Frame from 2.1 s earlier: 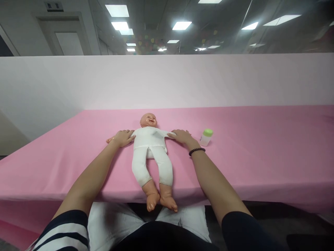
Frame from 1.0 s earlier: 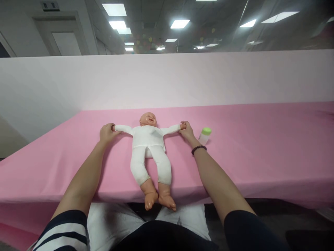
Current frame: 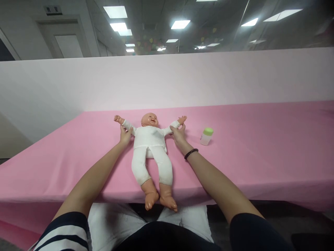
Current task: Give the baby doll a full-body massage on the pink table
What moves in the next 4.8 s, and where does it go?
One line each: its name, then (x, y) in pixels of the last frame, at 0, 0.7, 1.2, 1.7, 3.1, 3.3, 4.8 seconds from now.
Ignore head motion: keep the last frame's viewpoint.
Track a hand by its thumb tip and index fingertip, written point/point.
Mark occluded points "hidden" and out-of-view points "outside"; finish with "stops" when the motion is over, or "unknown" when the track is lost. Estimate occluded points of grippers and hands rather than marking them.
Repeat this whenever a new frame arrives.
left hand: (133, 127)/(126, 123) (139, 133)/(141, 127) (129, 129)/(129, 128) (134, 128)/(128, 123) (128, 129)/(126, 128) unknown
right hand: (170, 127)/(179, 121) (160, 134)/(157, 128) (174, 126)/(175, 128) (171, 123)/(177, 119) unknown

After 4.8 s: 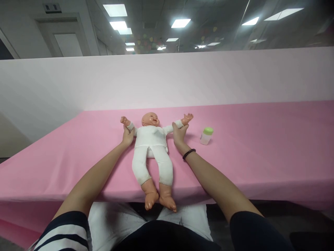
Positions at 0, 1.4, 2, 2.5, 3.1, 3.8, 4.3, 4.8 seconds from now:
left hand: (136, 128)/(130, 123) (135, 127)/(128, 120) (139, 134)/(143, 128) (129, 127)/(126, 127) (138, 129)/(137, 122) (140, 131)/(140, 124) unknown
right hand: (173, 123)/(180, 122) (174, 124)/(182, 122) (159, 134)/(156, 130) (176, 125)/(179, 124) (167, 124)/(172, 118) (162, 131)/(160, 124) (176, 126)/(178, 125) (171, 124)/(175, 118)

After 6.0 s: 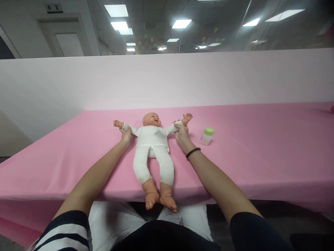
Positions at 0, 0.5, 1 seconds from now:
left hand: (130, 126)/(124, 125) (129, 129)/(125, 127) (123, 128)/(119, 129)

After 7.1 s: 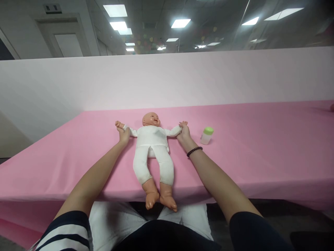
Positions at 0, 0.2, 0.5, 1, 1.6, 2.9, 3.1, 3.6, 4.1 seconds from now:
left hand: (128, 128)/(121, 124) (136, 127)/(124, 118) (137, 128)/(129, 119) (134, 128)/(135, 126) (133, 129)/(130, 123) (137, 131)/(136, 130) (136, 126)/(133, 126) (134, 129)/(134, 132) (135, 130)/(133, 125)
right hand: (179, 125)/(182, 123) (171, 126)/(175, 117) (167, 126)/(170, 120) (167, 128)/(165, 124) (170, 128)/(169, 123) (169, 134)/(166, 128) (167, 126)/(168, 121) (167, 126)/(164, 124) (168, 133)/(164, 127)

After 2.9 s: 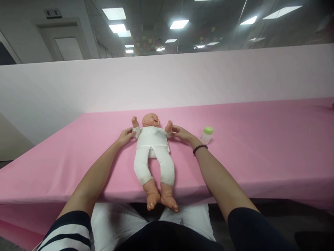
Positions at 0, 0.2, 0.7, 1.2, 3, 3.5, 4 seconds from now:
left hand: (137, 132)/(137, 131) (136, 127)/(133, 127) (134, 130)/(135, 133) (135, 131)/(133, 126) (137, 129)/(136, 127) (135, 129)/(131, 124) (135, 138)/(134, 134)
right hand: (169, 135)/(166, 128) (167, 126)/(168, 122) (167, 126)/(164, 124) (169, 133)/(164, 127) unknown

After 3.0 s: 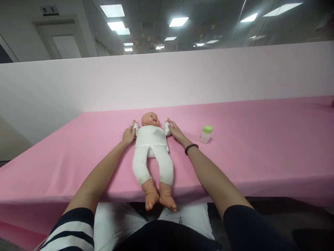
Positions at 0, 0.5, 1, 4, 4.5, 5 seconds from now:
left hand: (136, 129)/(135, 126) (134, 128)/(130, 124) (134, 137)/(133, 134) unknown

